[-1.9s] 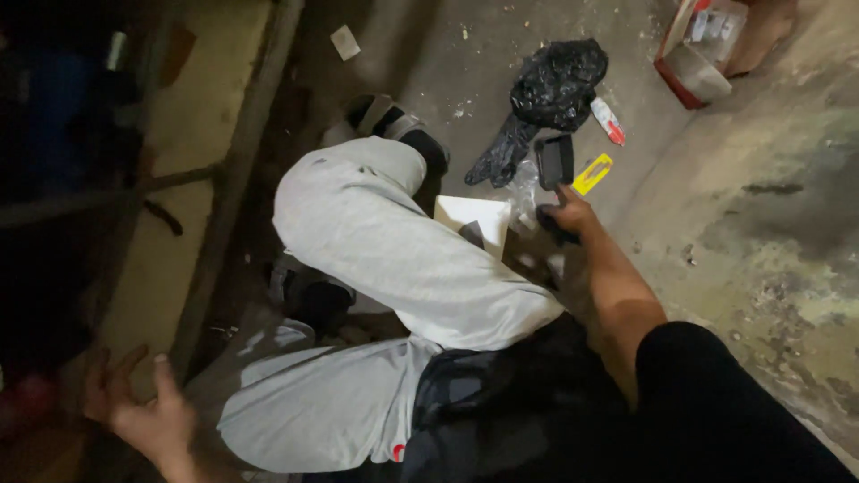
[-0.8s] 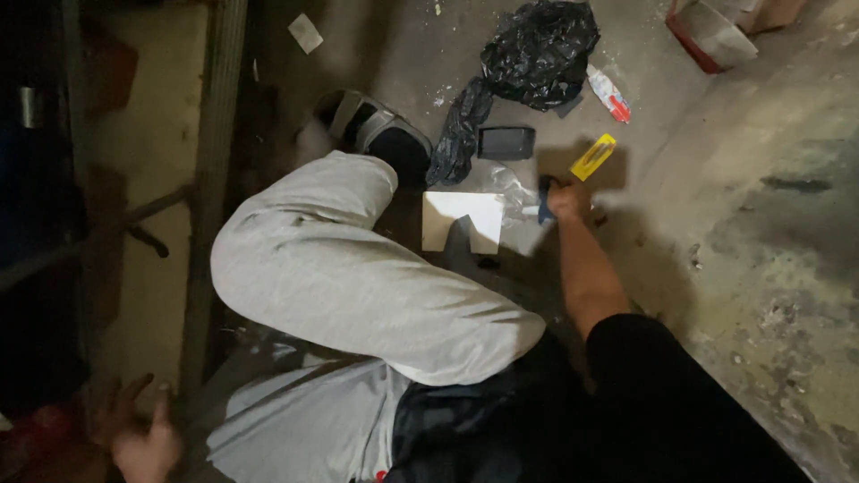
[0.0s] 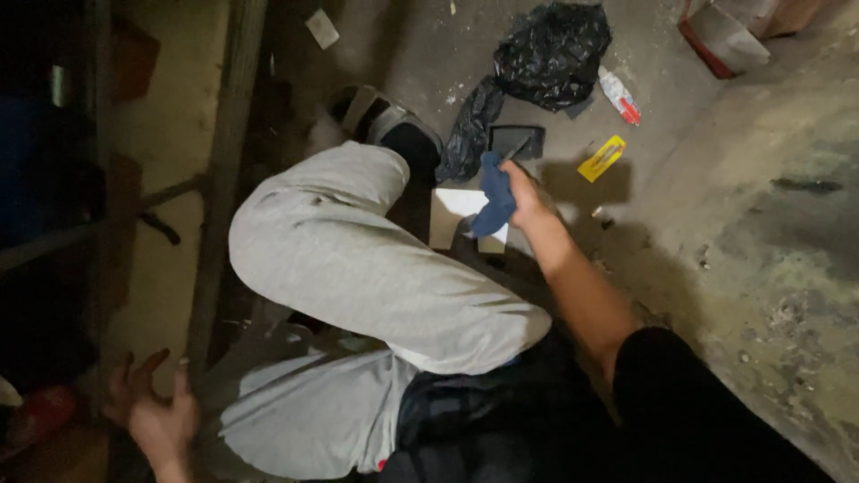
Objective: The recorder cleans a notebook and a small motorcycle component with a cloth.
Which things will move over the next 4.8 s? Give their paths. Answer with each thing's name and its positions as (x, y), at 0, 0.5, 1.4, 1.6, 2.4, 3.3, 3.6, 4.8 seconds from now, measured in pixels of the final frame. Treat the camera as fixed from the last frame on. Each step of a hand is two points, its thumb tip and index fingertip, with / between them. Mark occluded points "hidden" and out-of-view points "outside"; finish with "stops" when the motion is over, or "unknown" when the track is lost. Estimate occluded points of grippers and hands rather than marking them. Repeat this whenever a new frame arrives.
blue cloth: (494, 197) (541, 176) (578, 138) (572, 149) (533, 171) (470, 213) (352, 294) (132, 392)
small black plastic box: (517, 142) (517, 142) (517, 142) (517, 142) (517, 142) (331, 191) (197, 364) (170, 394)
pen with pink cap: (514, 150) (499, 139) (499, 139) (499, 139) (499, 139) (280, 168) (153, 343) (143, 386)
left hand: (184, 366)/(168, 361) (185, 366)/(168, 360) (187, 366)/(172, 356) (187, 362)/(169, 357) (192, 366)/(172, 363) (181, 367)/(142, 155) outside/(160, 295) (129, 425)/(122, 360)
right hand: (502, 163)/(490, 173) (562, 142)/(552, 153) (589, 116)/(601, 117) (578, 134)/(592, 130) (528, 171)/(532, 149) (408, 175)/(398, 151) (276, 299)/(254, 272) (149, 395)/(130, 387)

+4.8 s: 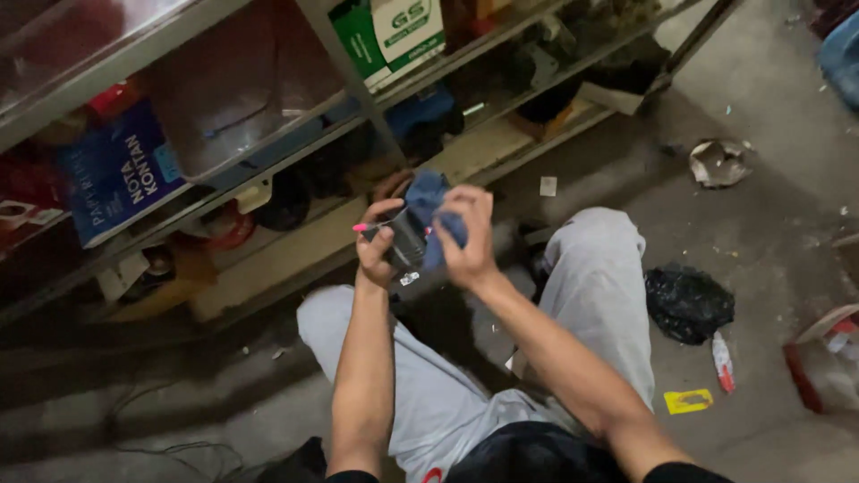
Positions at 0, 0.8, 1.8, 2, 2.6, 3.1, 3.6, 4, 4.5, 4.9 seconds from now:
blue cloth: (436, 215) (436, 226) (413, 211) (371, 252) (391, 217) (373, 250) (417, 212) (403, 238) (389, 233) (375, 273)
small black plastic box: (400, 239) (397, 252) (367, 240) (344, 244) (356, 262) (355, 281) (402, 270) (376, 245) (368, 246) (369, 233)
pen with pink cap: (374, 227) (377, 246) (348, 218) (326, 219) (328, 234) (338, 219) (380, 227) (360, 195) (352, 203) (350, 207)
left hand: (387, 233)/(399, 204) (375, 282)/(372, 200) (323, 239)/(335, 205) (314, 244)/(333, 212) (304, 258)/(331, 227) (323, 251)/(338, 214) (362, 234)/(366, 234) (360, 250)/(356, 213) (351, 260)/(349, 215) (341, 267)/(341, 225)
right hand: (435, 223)/(443, 211) (435, 234)/(434, 200) (406, 208)/(415, 188) (376, 252)/(380, 230) (382, 219)/(389, 203) (364, 264)/(361, 228) (420, 216)/(418, 196) (400, 248)/(402, 223) (381, 250)/(395, 222) (376, 280)/(384, 259)

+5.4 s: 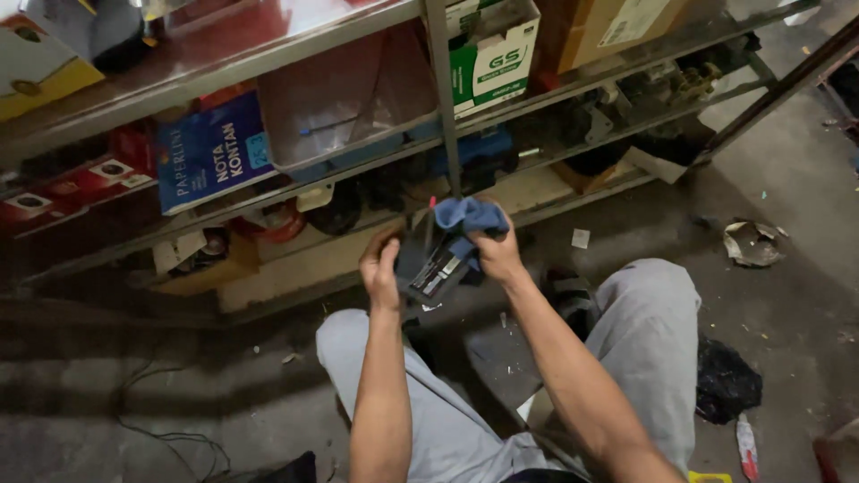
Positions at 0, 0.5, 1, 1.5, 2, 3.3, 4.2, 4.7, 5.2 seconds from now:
blue cloth: (471, 221) (476, 222) (470, 242) (484, 225) (480, 231) (445, 270) (466, 231) (479, 250) (454, 271)
small black plastic box: (432, 268) (453, 263) (454, 268) (469, 256) (465, 259) (411, 238) (426, 242) (420, 238) (416, 235)
pen with pink cap: (431, 221) (446, 243) (449, 242) (452, 240) (456, 239) (378, 220) (386, 220) (391, 220) (382, 220)
left hand: (395, 243)/(397, 231) (460, 295)/(436, 239) (462, 279)/(444, 237) (476, 266)/(457, 224) (467, 260)/(453, 226) (381, 236)/(398, 239) (404, 240)/(418, 241) (403, 232)/(410, 235) (395, 231)/(404, 234)
right hand: (469, 231)/(473, 204) (480, 223)/(480, 218) (471, 252)/(465, 227) (482, 232)/(481, 210) (474, 242)/(480, 214) (444, 309)/(447, 259) (470, 256)/(468, 216) (474, 286)/(480, 243) (462, 294)/(456, 255)

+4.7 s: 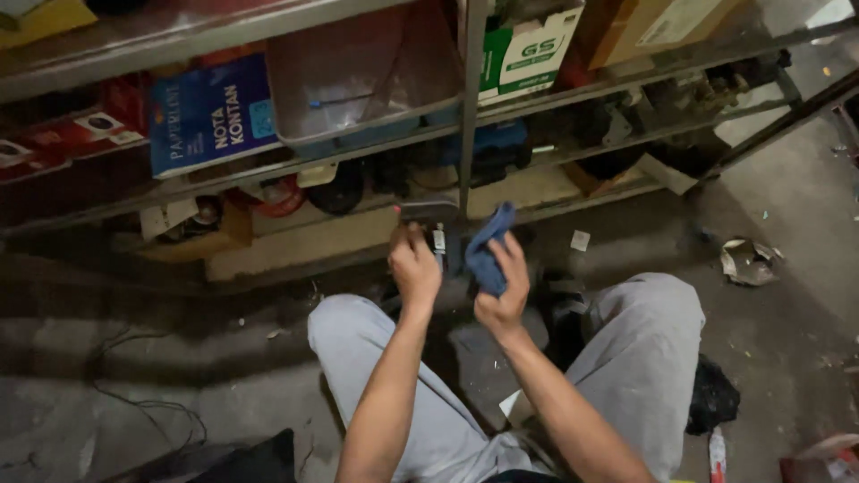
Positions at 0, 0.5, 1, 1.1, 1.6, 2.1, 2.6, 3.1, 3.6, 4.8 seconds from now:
blue cloth: (489, 251) (460, 270) (480, 228) (453, 235) (496, 232) (482, 295) (473, 230) (481, 287) (511, 204) (482, 307)
small black plastic box: (429, 233) (425, 230) (446, 249) (450, 263) (453, 251) (451, 238) (446, 234) (434, 231) (466, 247) (481, 243)
pen with pink cap: (401, 213) (392, 212) (417, 221) (417, 222) (419, 230) (421, 226) (425, 222) (400, 218) (440, 229) (459, 252)
left hand: (413, 226)/(418, 230) (404, 225)/(412, 229) (427, 236)/(433, 242) (429, 242)/(431, 231) (430, 241)/(428, 228) (431, 233)/(430, 219) (435, 231)/(434, 218) (414, 228)/(420, 227) (452, 239)/(447, 226) (467, 253)/(456, 225)
right hand: (480, 287)/(490, 244) (466, 294)/(464, 253) (491, 232)/(480, 208) (471, 238)/(461, 215) (495, 230)/(488, 221) (490, 279)/(481, 273) (454, 232)/(466, 212) (477, 290)/(477, 275) (495, 201)/(496, 197) (504, 257)/(482, 250)

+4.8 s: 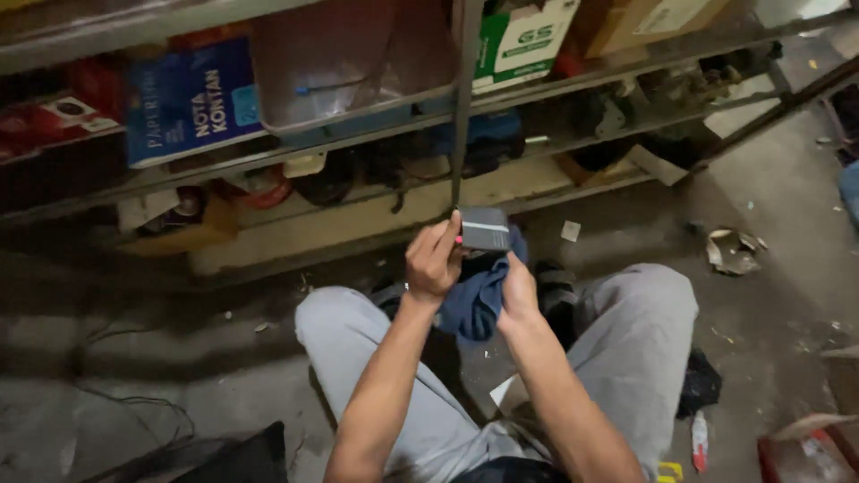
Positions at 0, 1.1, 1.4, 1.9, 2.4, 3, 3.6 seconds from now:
blue cloth: (481, 295) (524, 217) (513, 215) (492, 255) (465, 269) (489, 224) (507, 222)
small black plastic box: (482, 231) (495, 261) (502, 268) (460, 237) (448, 232) (467, 258) (474, 243)
pen with pink cap: (459, 240) (483, 254) (485, 265) (440, 223) (421, 245) (437, 265) (445, 251)
left hand: (467, 241)/(456, 212) (485, 267)/(487, 235) (486, 278)/(491, 244) (446, 275)/(458, 219) (433, 258)/(428, 211) (448, 281)/(449, 228) (458, 249)/(457, 215)
right hand: (503, 244)/(480, 237) (537, 193)/(523, 197) (518, 206)/(502, 206) (482, 251)/(482, 219) (467, 274)/(455, 242) (485, 243)/(478, 210) (497, 225)/(509, 210)

